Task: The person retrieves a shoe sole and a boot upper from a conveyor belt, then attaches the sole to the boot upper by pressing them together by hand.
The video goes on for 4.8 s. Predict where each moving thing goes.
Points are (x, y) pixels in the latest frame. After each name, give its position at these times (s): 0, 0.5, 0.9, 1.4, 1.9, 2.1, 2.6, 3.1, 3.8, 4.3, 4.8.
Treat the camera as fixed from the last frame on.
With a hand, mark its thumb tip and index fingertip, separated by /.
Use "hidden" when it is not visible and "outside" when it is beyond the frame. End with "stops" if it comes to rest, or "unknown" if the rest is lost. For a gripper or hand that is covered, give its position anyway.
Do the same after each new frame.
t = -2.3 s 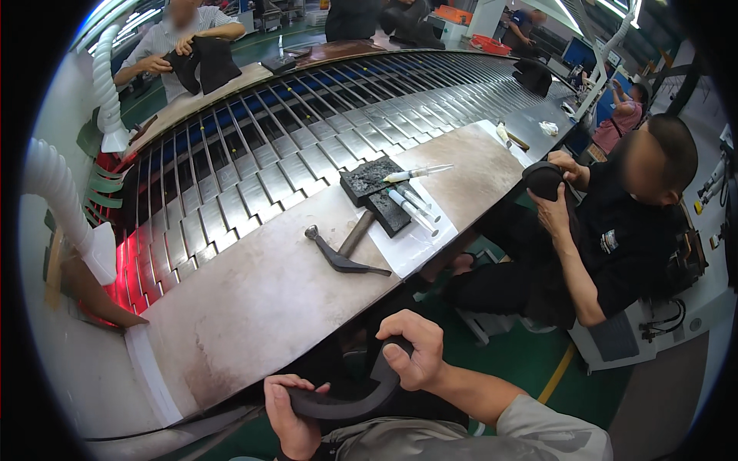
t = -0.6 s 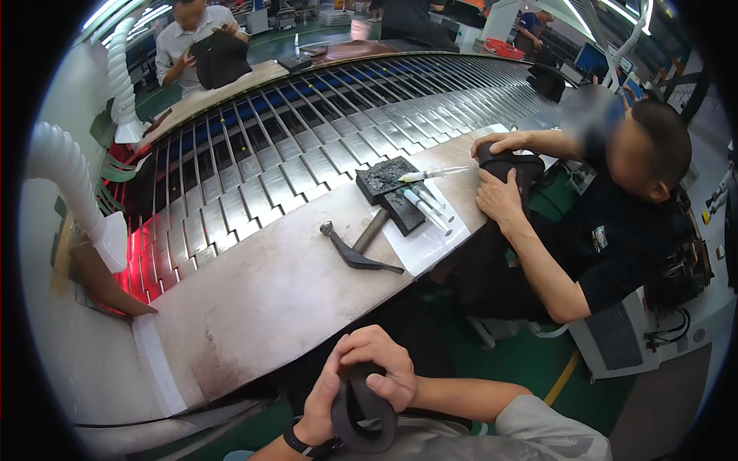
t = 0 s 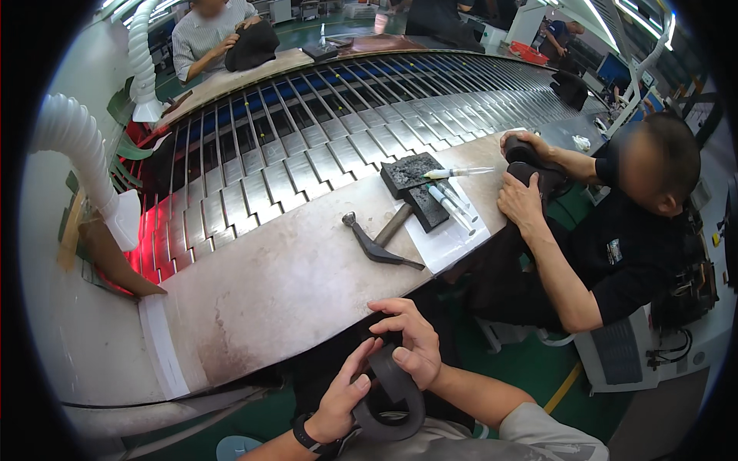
black rubber shoe sole: (392, 429) (360, 436) (354, 440) (375, 410) (281, 302) (282, 304) (270, 285) (266, 286) (258, 286) (279, 276) (279, 276)
dark brown suede boot upper: hidden hidden (152, 173) (152, 173) (152, 173) (152, 173) (152, 173) (162, 168) (164, 159) (149, 136) (395, 368)
left hand: (361, 370)/(372, 336) (334, 350)/(354, 320) (315, 361)/(345, 325) (289, 365)/(308, 320) (194, 263)/(185, 254) (231, 328)/(223, 309) (239, 300)/(227, 282) (201, 170)/(181, 170) (170, 159)/(148, 159) (120, 133)/(95, 131) (367, 424)/(325, 355)
right hand: (396, 353)/(374, 323) (367, 401)/(354, 361) (356, 403)/(353, 381) (385, 328)/(372, 334) (331, 334)/(328, 297) (335, 341)/(326, 290) (301, 302)/(302, 269) (314, 315)/(309, 287) (303, 320)/(302, 294) (334, 341)/(328, 326) (352, 366)/(337, 345)

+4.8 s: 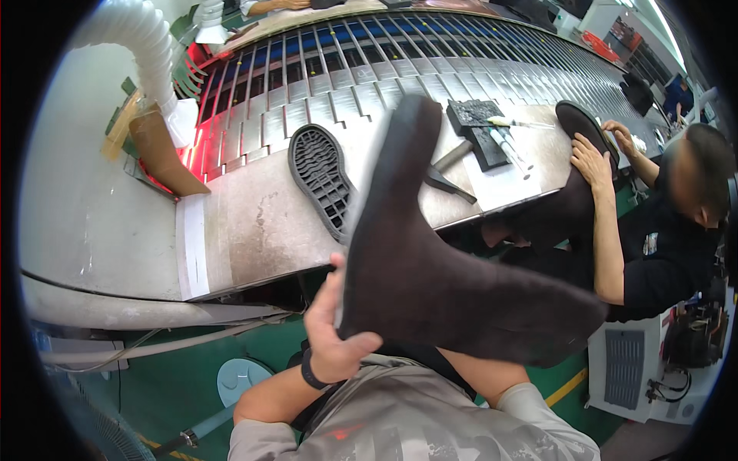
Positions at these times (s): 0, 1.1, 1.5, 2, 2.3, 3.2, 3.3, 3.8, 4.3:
black rubber shoe sole: (324, 182) (324, 182) (331, 220) (321, 277) (315, 280) (312, 260) (314, 258) stops
dark brown suede boot upper: (421, 277) (441, 290) (439, 300) (417, 289) (413, 293) (354, 339) (358, 339) (369, 337) (363, 337)
left hand: (375, 342)/(351, 264) (373, 192)/(346, 150) (289, 160)/(289, 146) (281, 252)/(324, 236) (253, 246)/(309, 231) (264, 325)/(332, 224) (275, 328)/(332, 226) (298, 317)/(331, 222) (297, 315)/(330, 222)
right hand: (374, 289)/(363, 267) (448, 278)/(425, 269) (433, 276)/(409, 278) (434, 262)/(399, 270) (446, 262)/(404, 275) (378, 329)/(371, 309) (391, 320)/(371, 314) (393, 314)/(375, 318) (390, 314)/(370, 314)

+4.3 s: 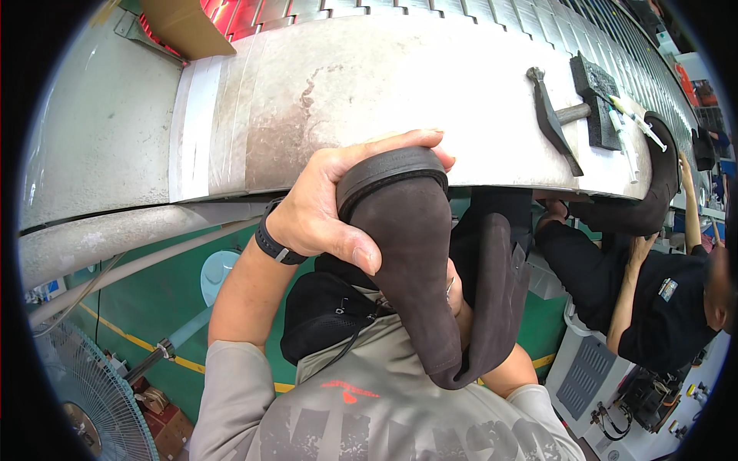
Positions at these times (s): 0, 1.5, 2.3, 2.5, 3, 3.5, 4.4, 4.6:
black rubber shoe sole: (390, 168) (388, 173) (460, 183) (456, 188) (465, 195) (453, 169) (586, 69) (549, 44)
dark brown suede boot upper: (424, 300) (430, 296) (470, 284) (475, 279) (485, 284) (478, 279) (481, 151) (460, 94)
left hand: (371, 282)/(429, 128) (412, 242)/(435, 142) (463, 224)/(487, 135) (457, 229)/(466, 130) (451, 225)/(462, 175) (490, 234)/(446, 117) (556, 175)/outside (490, 97)/outside
right hand: (446, 264)/(415, 252) (432, 278)/(450, 239) (440, 261)/(427, 235) (444, 264)/(418, 252) (465, 247)/(422, 262) (469, 263)/(431, 240) (503, 181)/(507, 138) (449, 149)/(491, 113)

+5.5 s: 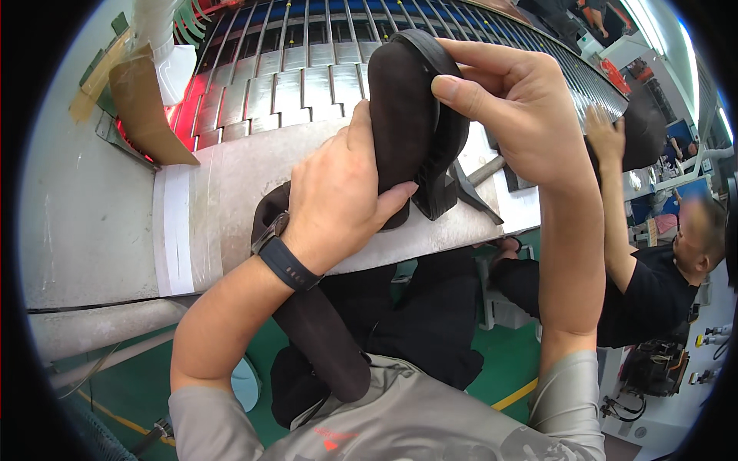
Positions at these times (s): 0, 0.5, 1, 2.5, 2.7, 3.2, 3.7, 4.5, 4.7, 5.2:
black rubber shoe sole: (450, 129) (439, 131) (443, 118) (385, 115) (379, 114) (382, 121) (372, 119) (366, 106) (366, 105) (392, 111)
dark brown suede boot upper: (378, 179) (378, 175) (381, 170) (345, 192) (342, 198) (347, 202) (341, 198) (335, 160) (337, 160) (344, 155)
left hand: (399, 180)/(366, 98) (401, 181)/(356, 99) (398, 180)/(353, 104) (368, 150)/(333, 101) (366, 154)/(331, 104) (358, 159)/(322, 102) (350, 161)/(314, 104) (350, 168)/(305, 96) (350, 174)/(303, 103) (367, 191)/(315, 109)
right hand: (437, 78)/(422, 50) (416, 79)/(423, 60) (417, 71)/(413, 59) (372, 127)/(374, 87) (370, 130)/(376, 96) (372, 110)/(384, 110) (364, 83)/(361, 84) (332, 50)/(360, 94) (329, 54)/(366, 92) (332, 9)/(387, 70)

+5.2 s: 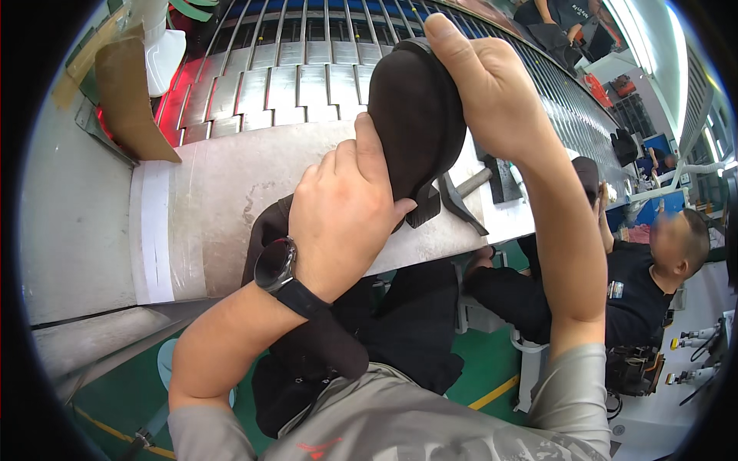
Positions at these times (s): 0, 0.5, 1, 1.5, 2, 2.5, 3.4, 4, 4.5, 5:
black rubber shoe sole: (452, 133) (479, 124) (401, 172) (420, 165) (429, 169) (406, 169) (445, 185) (445, 180) (458, 181) (492, 200)
dark brown suede boot upper: (398, 167) (410, 203) (314, 241) (340, 191) (357, 197) (324, 175) (372, 206) (365, 203) (382, 220) (439, 206)
left hand: (402, 200)/(366, 114) (406, 240)/(379, 139) (336, 196)/(295, 107) (380, 127)/(331, 91) (407, 139)/(347, 90) (358, 100)/(311, 85) (403, 173)/(382, 72) (400, 164)/(382, 70) (397, 186)/(385, 78) (437, 242)/(438, 117)
right hand: (429, 22)/(452, 92) (401, 136)/(451, 85) (436, 295)/(452, 225) (423, 202)/(408, 174) (419, 201)/(416, 183) (391, 243)/(393, 180) (477, 48)/(418, 45) (508, 93)/(466, 69) (489, 86)/(463, 71) (513, 130)/(495, 100)

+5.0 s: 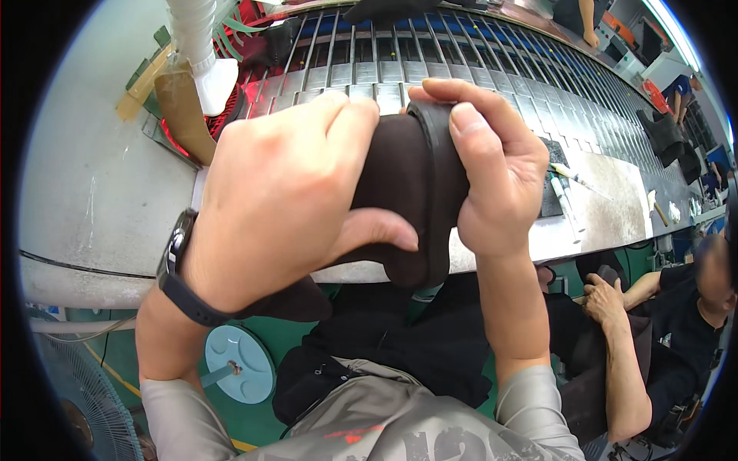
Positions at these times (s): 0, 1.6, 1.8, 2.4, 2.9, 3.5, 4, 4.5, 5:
black rubber shoe sole: (441, 190) (448, 319) (441, 289) (387, 269) (378, 268) (381, 258) (380, 269) (381, 255) (373, 240)
dark brown suede boot upper: (375, 196) (397, 320) (389, 298) (321, 247) (319, 237) (323, 236) (325, 240) (324, 240) (319, 222)
left hand: (391, 236)/(367, 113) (386, 368)/(404, 318) (369, 340)/(382, 272) (387, 340)/(329, 277) (379, 312)/(326, 257) (368, 313)/(329, 258) (369, 315)/(327, 259) (368, 317)/(328, 263) (374, 315)/(346, 223)
right hand: (450, 109)/(432, 84) (474, 407)/(486, 357) (432, 366)/(458, 320) (383, 318)/(370, 255) (387, 294)/(352, 274) (419, 259)/(378, 218) (408, 263)/(374, 251) (401, 267)/(381, 196) (407, 249)/(443, 188)

